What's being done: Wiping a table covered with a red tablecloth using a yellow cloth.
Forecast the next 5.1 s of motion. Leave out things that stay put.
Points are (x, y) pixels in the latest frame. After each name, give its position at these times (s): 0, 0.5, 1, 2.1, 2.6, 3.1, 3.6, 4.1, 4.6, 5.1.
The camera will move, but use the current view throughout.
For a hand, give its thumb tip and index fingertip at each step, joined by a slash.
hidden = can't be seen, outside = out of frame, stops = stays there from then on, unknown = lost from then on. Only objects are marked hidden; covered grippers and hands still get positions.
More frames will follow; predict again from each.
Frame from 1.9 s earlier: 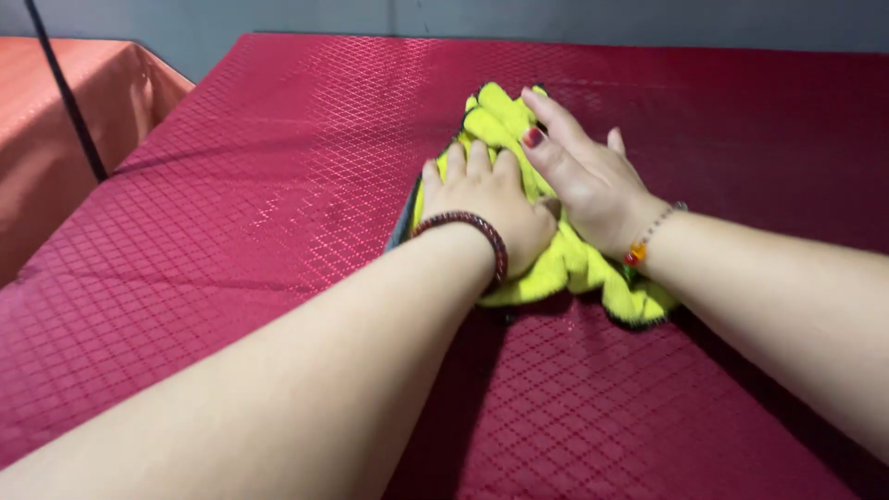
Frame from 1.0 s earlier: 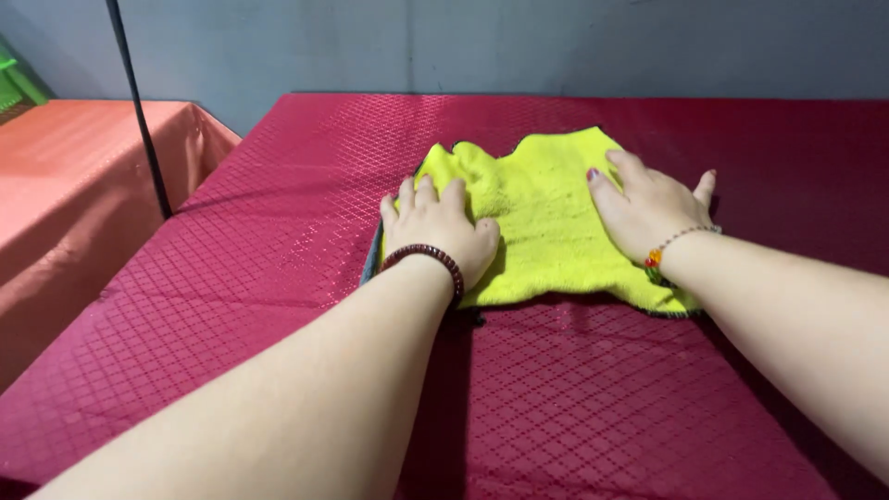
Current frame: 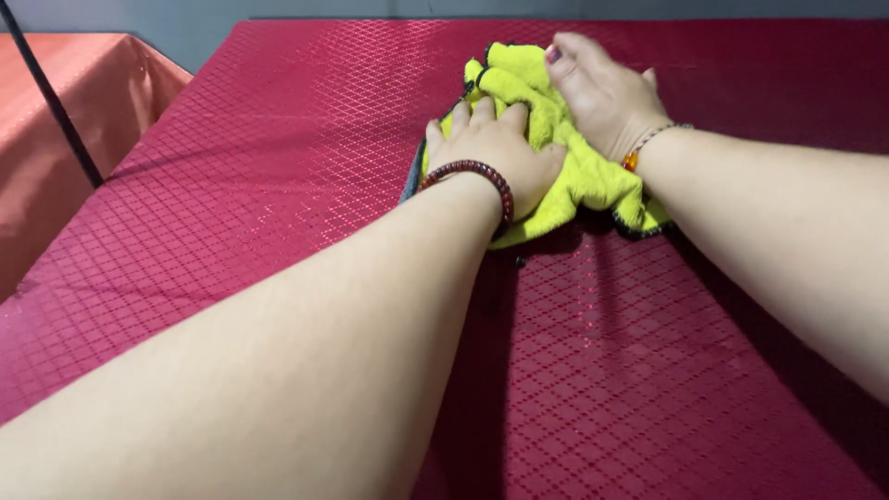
yellow cloth with dark trim: (539, 146) (533, 172) (544, 229) (526, 177) (540, 231) (539, 163) (536, 149) (536, 209) (540, 214) (543, 143)
left hand: (559, 145)/(517, 102) (496, 176)/(480, 146) (537, 231)/(496, 188) (479, 172)/(455, 138) (534, 220)/(481, 174) (557, 171)/(506, 124) (522, 150)/(495, 117) (497, 211)/(465, 170) (560, 216)/(511, 161) (544, 135)/(506, 105)
right hand: (554, 56)/(561, 33) (593, 113)/(611, 91) (558, 181)/(570, 136) (582, 127)/(604, 95) (560, 186)/(567, 144) (546, 103)/(546, 66) (570, 95)/(600, 57) (597, 177)/(619, 137) (561, 154)/(558, 100) (586, 50)/(593, 41)

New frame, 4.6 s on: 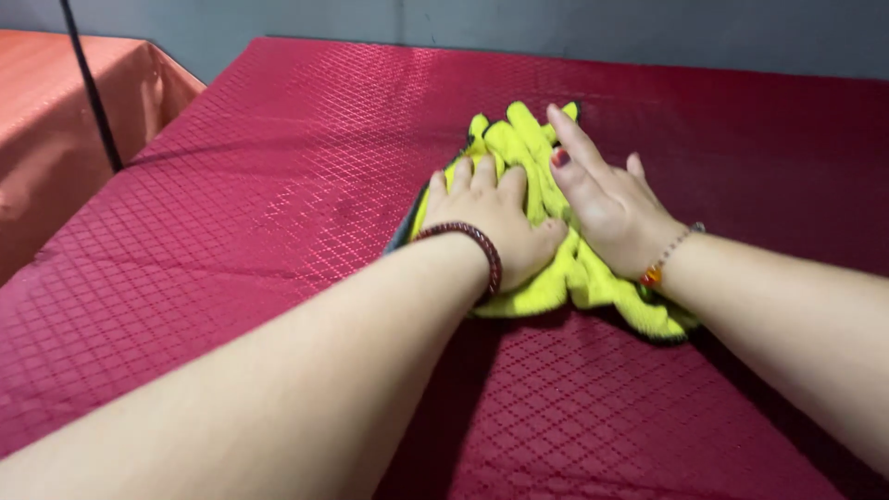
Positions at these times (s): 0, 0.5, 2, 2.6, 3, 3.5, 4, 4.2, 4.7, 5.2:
yellow cloth with dark trim: (539, 219) (545, 150) (535, 196) (528, 177) (525, 216) (538, 250) (541, 165) (541, 162) (527, 210) (544, 259)
left hand: (559, 222)/(512, 166) (546, 141)/(510, 111) (553, 206)/(499, 151) (495, 160)/(481, 128) (483, 208)/(443, 177) (554, 247)/(507, 185) (559, 166)/(509, 125) (531, 149)/(501, 121) (477, 205)/(428, 167) (553, 248)/(500, 193)
right hand: (562, 160)/(561, 109) (591, 61)/(598, 53) (529, 139)/(533, 89) (567, 127)/(588, 101) (587, 192)/(609, 151) (542, 199)/(557, 133) (559, 87)/(575, 53) (571, 97)/(593, 66) (592, 178)/(619, 135) (547, 202)/(548, 158)

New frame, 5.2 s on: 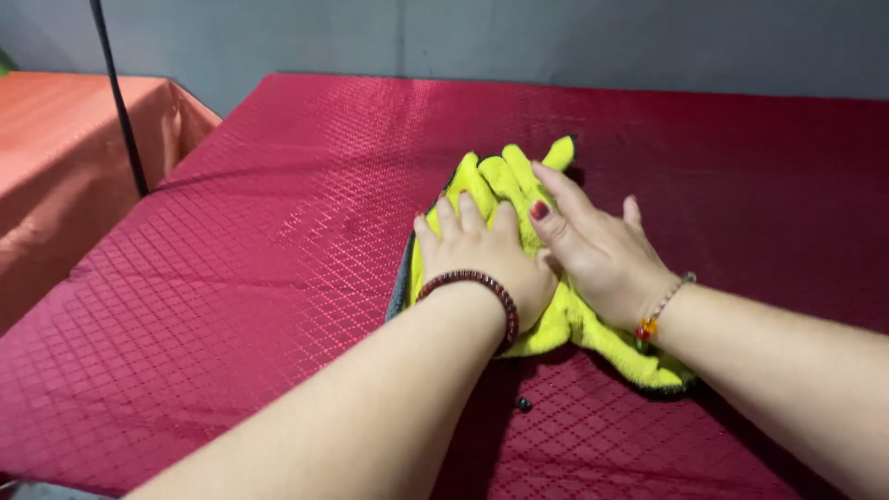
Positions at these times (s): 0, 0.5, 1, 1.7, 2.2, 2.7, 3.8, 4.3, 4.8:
yellow cloth with dark trim: (542, 264) (538, 184) (525, 201) (538, 269) (533, 177) (531, 168) (499, 313) (502, 194) (538, 188)
left hand: (550, 253)/(498, 201) (554, 185)/(508, 148) (487, 194)/(450, 151) (547, 264)/(502, 213) (542, 174)/(502, 132) (523, 159)/(496, 126) (458, 143)/(457, 167) (450, 207)/(420, 188) (429, 198)/(408, 181)
right hand: (543, 207)/(544, 166) (550, 110)/(554, 85) (567, 164)/(598, 128) (540, 206)/(542, 156) (531, 109)/(532, 79) (554, 116)/(573, 93) (475, 307)/(476, 236) (461, 196)/(468, 150) (522, 168)/(544, 142)

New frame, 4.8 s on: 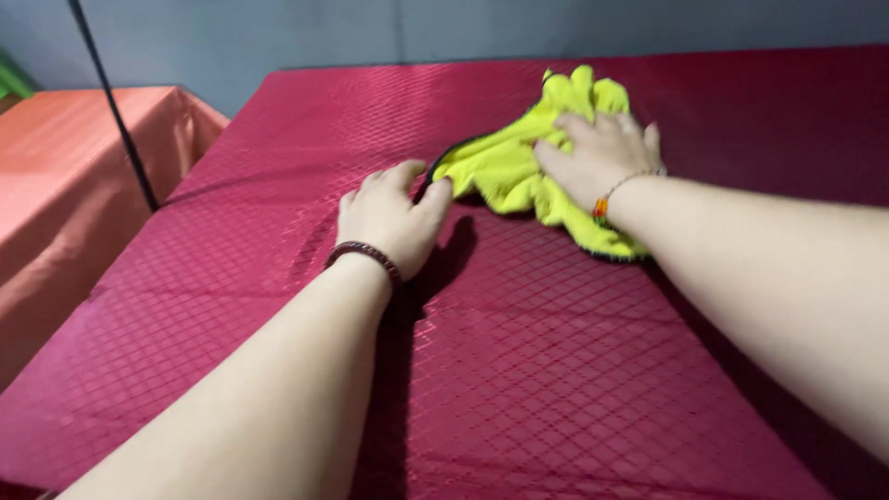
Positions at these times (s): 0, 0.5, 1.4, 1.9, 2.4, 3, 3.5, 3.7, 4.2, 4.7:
yellow cloth with dark trim: (556, 164) (548, 250) (541, 177) (563, 202) (525, 261) (530, 165) (554, 210) (559, 256) (525, 193) (548, 151)
left hand: (444, 183)/(422, 168) (413, 185)/(407, 185) (428, 189)/(426, 187) (419, 189)/(414, 187) (419, 190)/(412, 187) (421, 177)/(412, 167) (408, 190)/(400, 184) (407, 190)/(405, 185) (415, 183)/(411, 176) (416, 186)/(415, 178)
right hand: (537, 145)/(560, 116) (510, 238)/(532, 171) (515, 148)/(533, 121) (550, 190)/(574, 147) (467, 261)/(485, 193) (522, 143)/(523, 132) (548, 203)/(561, 162) (518, 244)/(555, 171) (460, 200)/(484, 145) (534, 148)/(559, 107)

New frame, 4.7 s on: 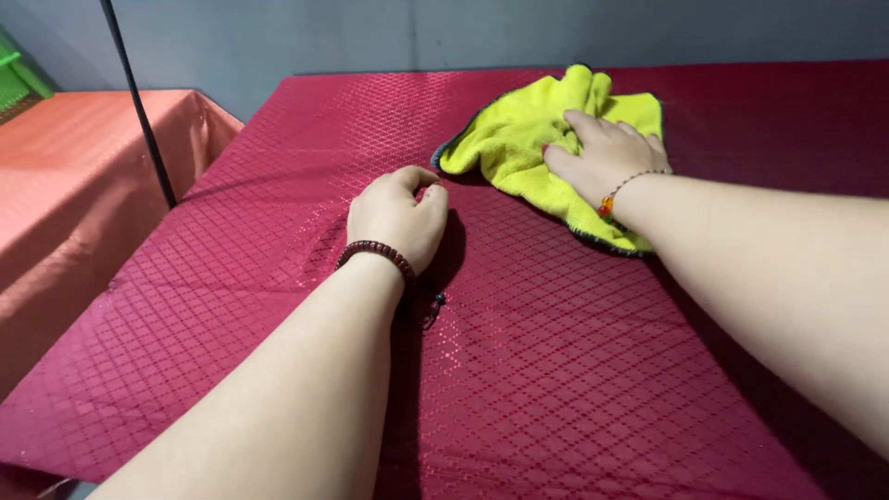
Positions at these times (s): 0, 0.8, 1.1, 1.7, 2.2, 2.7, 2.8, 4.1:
yellow cloth with dark trim: (563, 156) (574, 265) (550, 210) (595, 171) (593, 265) (547, 201) (553, 180) (581, 267)
left hand: (435, 187)/(433, 180) (428, 199)/(427, 190) (428, 196)/(426, 189) (425, 197)/(424, 189) (423, 205)/(419, 196) (425, 204)/(418, 190) (430, 202)/(422, 190) (421, 205)/(418, 194)
right hand: (549, 153)/(573, 113) (511, 276)/(536, 186) (487, 216)/(507, 146) (556, 169)/(581, 137) (550, 245)/(557, 215) (492, 207)/(509, 164) (501, 184)/(517, 146) (509, 274)/(537, 209)

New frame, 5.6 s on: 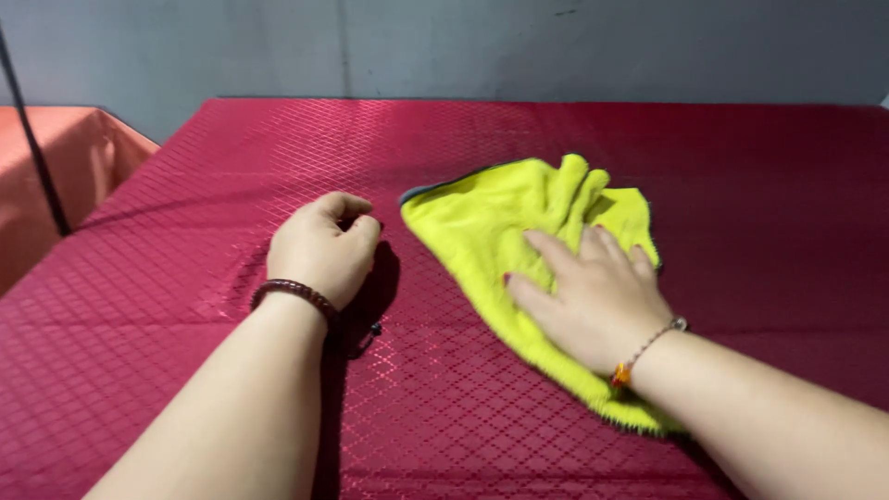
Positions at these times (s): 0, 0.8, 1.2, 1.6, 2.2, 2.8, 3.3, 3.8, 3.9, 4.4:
yellow cloth with dark trim: (551, 275) (530, 169) (558, 182) (533, 274) (496, 185) (540, 208) (526, 280) (500, 181) (500, 174) (544, 217)
left hand: (370, 220)/(365, 209) (385, 209)/(383, 197) (376, 212)/(375, 203) (365, 218)/(365, 207) (380, 214)/(378, 204) (371, 218)/(371, 211) (376, 216)/(377, 209) (382, 209)/(380, 201) (379, 209)/(378, 198) (372, 216)/(370, 209)
right hand: (511, 281)/(530, 226) (489, 178)/(499, 138) (518, 185)/(544, 156) (497, 273)/(514, 218) (444, 200)/(466, 154) (516, 210)/(526, 181) (467, 288)/(483, 222) (454, 197)/(463, 154) (457, 186)/(463, 149) (508, 219)/(528, 186)

